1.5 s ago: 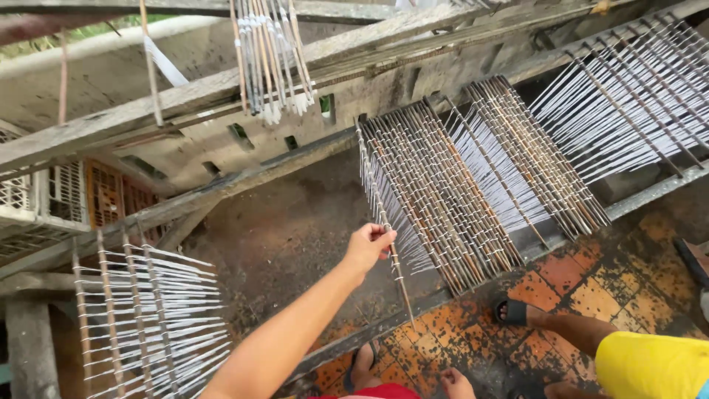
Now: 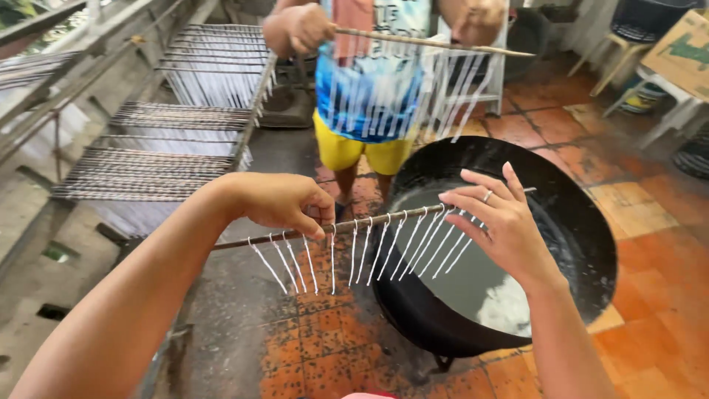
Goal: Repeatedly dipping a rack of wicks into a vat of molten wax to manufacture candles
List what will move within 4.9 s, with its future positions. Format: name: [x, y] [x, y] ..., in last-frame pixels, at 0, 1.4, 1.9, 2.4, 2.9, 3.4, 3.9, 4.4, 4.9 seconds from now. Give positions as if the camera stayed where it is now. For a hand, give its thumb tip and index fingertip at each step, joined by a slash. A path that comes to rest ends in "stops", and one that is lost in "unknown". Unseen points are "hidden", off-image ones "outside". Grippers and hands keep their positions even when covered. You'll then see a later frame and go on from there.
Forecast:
wooden rod with hanging white wicks: [371, 223] [569, 209] [576, 198] [609, 199] [596, 222] [558, 262] [527, 253] [472, 249] [458, 267]
left hand: [321, 236]/[320, 231] [571, 209]/[564, 206] [520, 191]/[515, 187] [602, 200]/[595, 189] [588, 230]/[580, 227] [556, 268]/[551, 268] [525, 257]/[520, 257] [469, 251]/[467, 251] [451, 274]/[456, 270]
right hand: [447, 216]/[446, 200] [652, 230]/[647, 221] [658, 215]/[651, 206] [677, 199]/[670, 189] [653, 213]/[648, 206] [625, 265]/[616, 262] [590, 306]/[584, 310] [579, 297]/[572, 298] [594, 300]/[586, 302]

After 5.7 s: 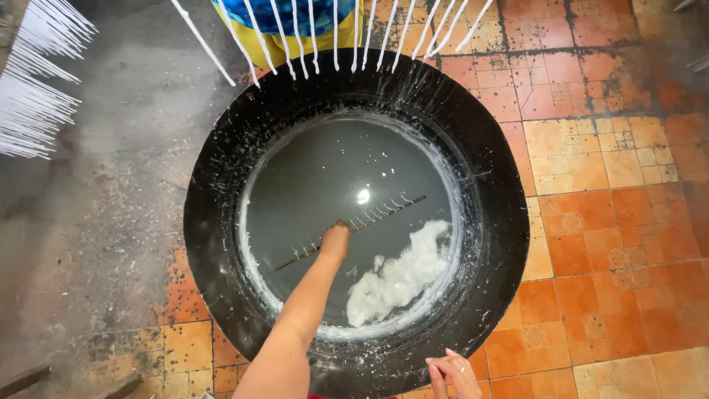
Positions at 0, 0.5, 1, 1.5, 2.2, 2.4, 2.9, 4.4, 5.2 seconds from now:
wooden rod with hanging white wicks: [350, 231] [358, 216] [418, 366] [387, 385] [336, 194] [339, 194] [343, 217] [355, 214] outside
left hand: [336, 243]/[345, 234] [327, 225]/[343, 225] [391, 359]/[401, 363] [379, 391]/[376, 384] [332, 196]/[329, 196] [330, 197]/[330, 198] [329, 221]/[336, 217] [343, 212]/[340, 210] outside
right hand: [434, 363]/[428, 362] [464, 348]/[460, 340] [546, 392]/[547, 363] outside/[519, 385] [438, 379]/[432, 361] [435, 377]/[429, 358] [435, 349]/[427, 340] outside outside

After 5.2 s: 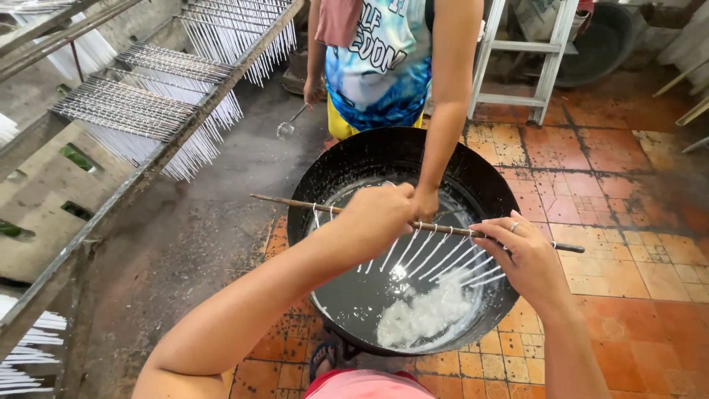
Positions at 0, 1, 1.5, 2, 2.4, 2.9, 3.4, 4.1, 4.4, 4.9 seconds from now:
wooden rod with hanging white wicks: [414, 225] [414, 239] [398, 228] [383, 253] [380, 271] [387, 271] [384, 251] [412, 222] [416, 238] [418, 246]
left hand: [405, 231]/[405, 219] [408, 245]/[409, 238] [385, 226]/[390, 230] [380, 256]/[378, 254] [368, 274]/[375, 271] [375, 274]/[381, 272] [375, 251]/[380, 252] [408, 220]/[409, 218] [416, 237]/[415, 232] [399, 252]/[397, 242]
right hand: [474, 241]/[473, 231] [467, 249]/[465, 241] [474, 271]/[472, 252] [438, 307]/[439, 294] [435, 300]/[435, 290] [432, 295]/[432, 288] [435, 300]/[434, 293] [460, 228]/[458, 211] [461, 246]/[459, 236] [463, 253]/[461, 247]

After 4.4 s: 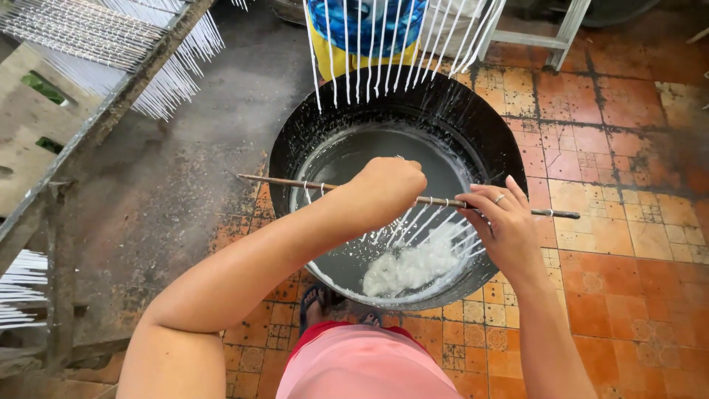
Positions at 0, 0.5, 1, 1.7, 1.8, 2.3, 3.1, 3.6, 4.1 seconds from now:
wooden rod with hanging white wicks: [408, 199] [410, 208] [394, 204] [376, 186] [375, 186] [372, 190] [403, 160] [407, 186] [400, 184]
left hand: [408, 198]/[407, 193] [388, 215]/[387, 203] [387, 207]/[385, 200] [359, 194]/[368, 188] [361, 187]/[368, 186] [359, 193]/[366, 191] [396, 163]/[395, 154] [398, 190]/[398, 175] [394, 190]/[391, 175]
right hand: [458, 211]/[458, 201] [460, 218]/[458, 212] [462, 214]/[468, 191] [492, 273]/[495, 259] [492, 273]/[494, 260] [492, 272]/[493, 259] [480, 182]/[485, 162] [467, 199]/[467, 186] [470, 200]/[473, 182]

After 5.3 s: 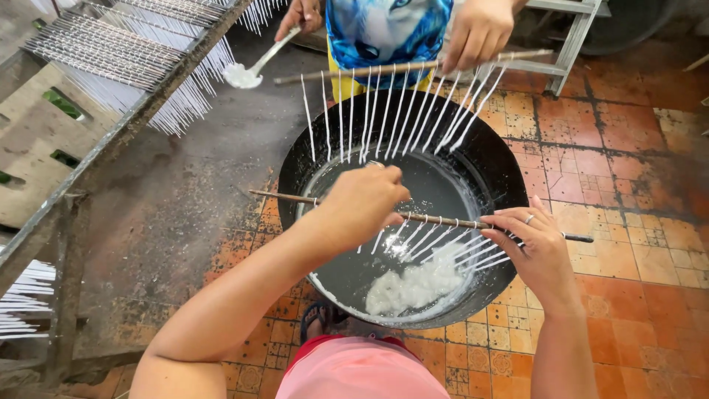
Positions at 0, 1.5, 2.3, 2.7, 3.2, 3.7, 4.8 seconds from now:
wooden rod with hanging white wicks: [415, 218] [378, 226] [393, 185] [410, 195] [412, 210] [407, 213] [401, 223]
left hand: [397, 221]/[397, 204] [377, 228]/[374, 226] [393, 191]/[389, 186] [402, 198]/[400, 193] [400, 214]/[398, 210] [398, 217]/[395, 210] [398, 226]/[394, 221]
right hand: [481, 232]/[483, 220] [496, 317]/[501, 304] [486, 271]/[487, 253] [481, 211]/[483, 192] [480, 222]/[484, 212] [479, 226]/[482, 217] [466, 282]/[459, 276]

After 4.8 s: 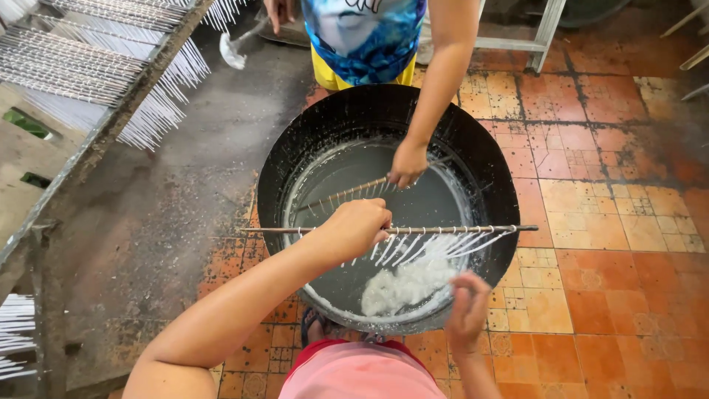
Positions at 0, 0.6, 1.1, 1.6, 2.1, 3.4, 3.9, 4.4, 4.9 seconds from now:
wooden rod with hanging white wicks: [389, 232] [375, 212] [366, 223] [377, 190] [390, 212] [371, 212] [367, 175] [370, 217] [369, 199]
left hand: [385, 236]/[382, 230] [372, 215]/[369, 211] [359, 227]/[363, 226] [372, 191]/[373, 191] [380, 215]/[377, 209] [366, 216]/[364, 208] [347, 183]/[358, 179] [352, 226]/[362, 220] [353, 208]/[362, 202]
right hand: [460, 288]/[453, 282] [415, 288]/[412, 282] [417, 279]/[412, 280] [413, 283]/[409, 282] [465, 223]/[464, 208] [440, 252]/[445, 233] [406, 284]/[408, 272] [407, 269]/[407, 266] [407, 276]/[408, 271]

